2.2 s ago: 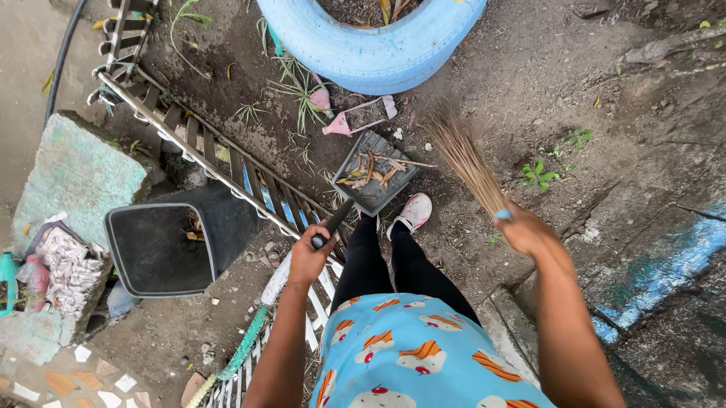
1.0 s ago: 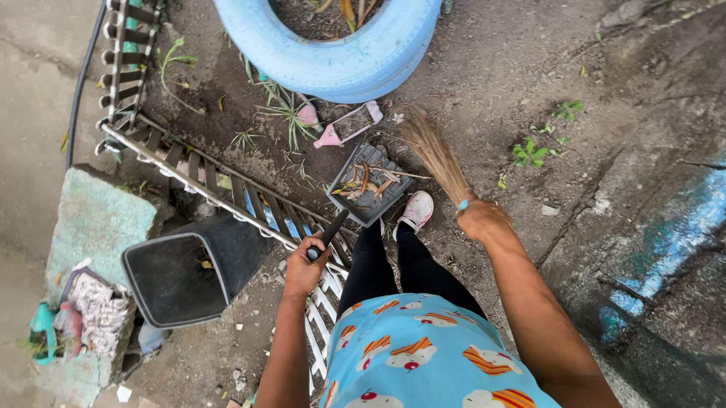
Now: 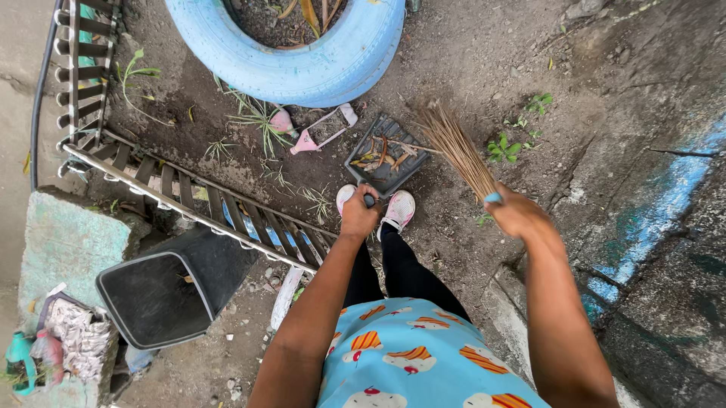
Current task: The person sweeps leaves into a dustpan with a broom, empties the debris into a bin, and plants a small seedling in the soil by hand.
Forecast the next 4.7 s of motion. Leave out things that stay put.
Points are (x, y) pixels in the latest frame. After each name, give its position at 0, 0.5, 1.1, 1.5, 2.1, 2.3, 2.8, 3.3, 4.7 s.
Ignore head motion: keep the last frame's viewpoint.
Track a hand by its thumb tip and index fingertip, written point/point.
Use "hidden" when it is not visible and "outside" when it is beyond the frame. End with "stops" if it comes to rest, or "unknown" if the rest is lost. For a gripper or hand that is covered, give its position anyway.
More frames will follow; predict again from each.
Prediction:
stick broom with blue band: (463, 156) (467, 131) (502, 175) (501, 169) (509, 132) (484, 81) (502, 46) (473, 59) outside
dark long-handled dustpan: (386, 158) (390, 156) (392, 154) (396, 138) (409, 137) (424, 122) (409, 94) (434, 84) (414, 93)
left hand: (377, 205)/(373, 196) (388, 201)/(385, 191) (386, 194)/(385, 183) (385, 177)/(380, 169) (348, 166)/(342, 157) (361, 150)/(354, 139) (376, 142)/(372, 134) (458, 107)/(454, 98) (352, 73)/(354, 70)
right hand: (488, 204)/(499, 184) (474, 190)/(490, 165) (528, 242)/(541, 213) (519, 239)/(535, 216) (512, 208)/(537, 187) (484, 163)/(508, 142) (511, 128)/(510, 125) (492, 96)/(477, 103) (516, 1)/(490, 22)

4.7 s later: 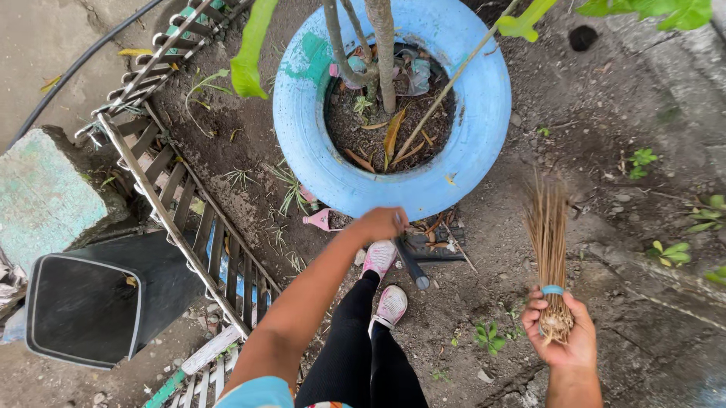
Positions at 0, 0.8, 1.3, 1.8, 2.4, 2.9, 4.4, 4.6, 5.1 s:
stick broom with blue band: (550, 252) (529, 254) (531, 262) (548, 283) (526, 284) (512, 272) (515, 225) (528, 225) (538, 281)
long yellow leaf: (392, 134) (393, 135) (419, 141) (483, 227) hidden hidden (433, 209) stops
bunch of dry brown leaves: (408, 152) (408, 152) (408, 152) (408, 152) hidden hidden (462, 159) (471, 228) (461, 253)
left hand: (398, 230)/(401, 226) (394, 161)/(379, 154) (402, 163)/(398, 162) (480, 249)/(475, 240) (424, 150)/(433, 141) (425, 140)/(417, 129) (459, 157)/(458, 153) (472, 227)/(471, 223) (446, 244)/(453, 242)
right hand: (568, 295)/(537, 285) (531, 330)/(509, 319) (524, 336)/(505, 327) (524, 361)/(511, 352) (503, 357)/(498, 353) (490, 350)/(486, 349) (486, 286)/(482, 283) (493, 290)/(488, 286) (505, 345)/(501, 340)

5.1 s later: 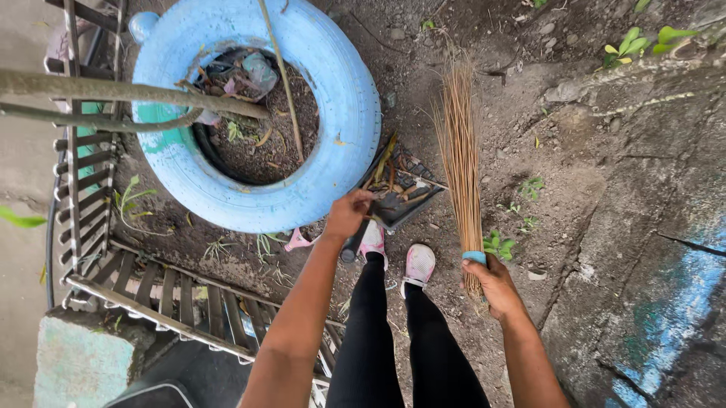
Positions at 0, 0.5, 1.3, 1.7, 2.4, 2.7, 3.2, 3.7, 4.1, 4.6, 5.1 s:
stick broom with blue band: (464, 181) (491, 201) (461, 231) (513, 276) (653, 312) (628, 249) (604, 244) (536, 255) (547, 300) (574, 256) (504, 178)
dark long-handled dustpan: (399, 187) (399, 187) (393, 195) (412, 189) (438, 185) (428, 188) (420, 172) (419, 171) (418, 169) (421, 142) (424, 127)
left hand: (366, 204)/(371, 197) (367, 277)/(352, 242) (375, 238)/(368, 238) (377, 248)/(372, 247) (406, 266)/(399, 264) (404, 249)/(396, 248) (417, 210)/(406, 204) (414, 209)/(405, 202) (395, 211)/(387, 208) (398, 180)/(390, 181) (425, 155)/(414, 156)
right hand: (466, 261)/(466, 257) (498, 294)/(497, 283) (491, 299)/(491, 273) (563, 375)/(572, 332) outside/(681, 385) (635, 334)/(653, 313) (638, 333)/(650, 297) (566, 337)/(579, 300) outside/(607, 381) (609, 394)/(629, 351) (534, 265)/(507, 248)

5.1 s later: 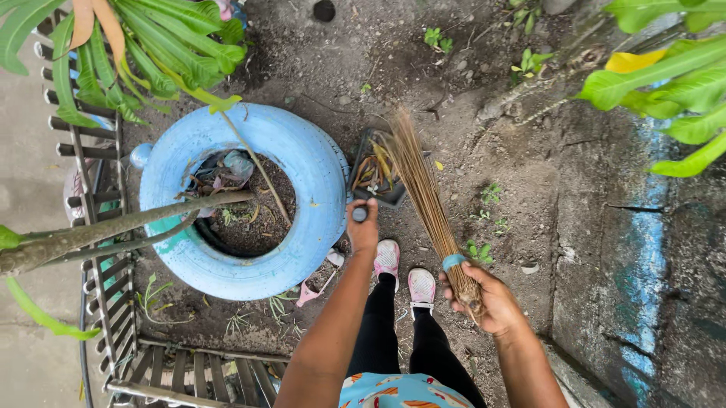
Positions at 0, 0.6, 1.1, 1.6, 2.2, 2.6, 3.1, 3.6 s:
stick broom with blue band: (429, 204) (430, 212) (433, 187) (472, 189) (567, 240) (616, 285) (582, 273) (590, 259)
dark long-handled dustpan: (381, 170) (388, 187) (387, 163) (375, 141) (407, 173) (404, 180) (389, 170) (398, 169)
left hand: (373, 200)/(366, 202) (373, 212)/(364, 211) (373, 184)/(364, 181) (353, 153)/(343, 150) (384, 176)/(378, 171) (381, 192)/(376, 185) (371, 182)/(366, 175) (379, 182)/(374, 177)
right hand: (466, 264)/(449, 256) (443, 228)/(437, 216) (435, 179)/(429, 175) (518, 198)/(493, 193) (653, 306)/(655, 281) (716, 344)/(716, 317) (680, 308)/(673, 282) (718, 290)/(713, 280)

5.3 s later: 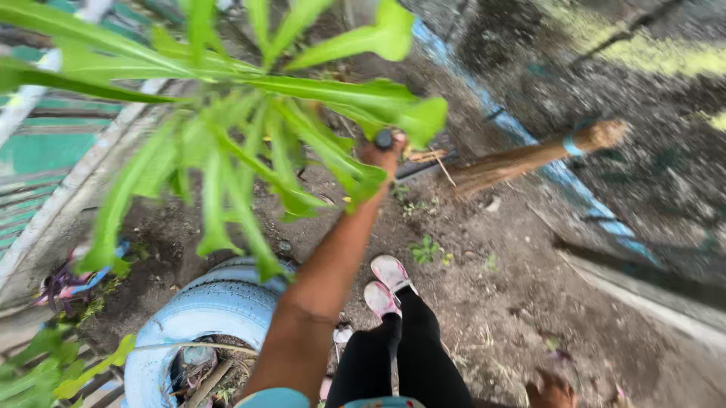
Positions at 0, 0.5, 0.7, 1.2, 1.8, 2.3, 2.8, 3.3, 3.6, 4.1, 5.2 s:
dark long-handled dustpan: (417, 161) (406, 143) (405, 152) (396, 145) stops
small green seedling: (248, 196) (248, 196) (248, 196) (248, 196) (248, 196) (248, 196) (253, 191) (232, 170) (224, 160) (227, 156) (235, 164)
left hand: (403, 138)/(388, 128) (423, 138)/(415, 126) (420, 144)/(416, 131) (301, 258)/(303, 257) (232, 208)/(230, 210) (241, 184)/(244, 185) (249, 173)/(257, 174) (230, 160)/(242, 162) (224, 158)/(236, 158) (233, 161)/(236, 157) (244, 175)/(219, 161)

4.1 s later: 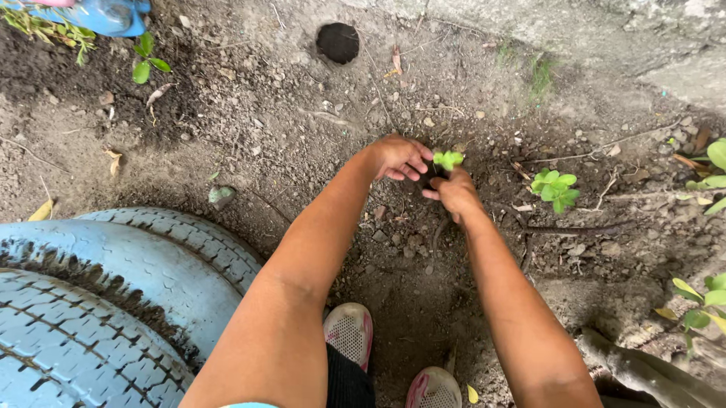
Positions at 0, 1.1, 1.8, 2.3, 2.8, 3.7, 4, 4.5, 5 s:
small green seedling: (447, 161) (447, 193) stops
left hand: (424, 161)/(430, 158) (404, 189)/(404, 126) (407, 189)/(414, 128) (397, 159)/(400, 134) (382, 225)/(383, 225) (472, 204)/(475, 165) (472, 195)/(482, 163) (489, 191)/(508, 162) (472, 226)/(473, 217)
right hand: (430, 180)/(432, 163) (449, 182)/(446, 133) (443, 192)/(463, 164) (507, 171)/(498, 148) (625, 238)/(615, 233) (582, 236)/(574, 234) (570, 223)/(560, 203) (581, 230)/(570, 232) (606, 241)/(621, 247)

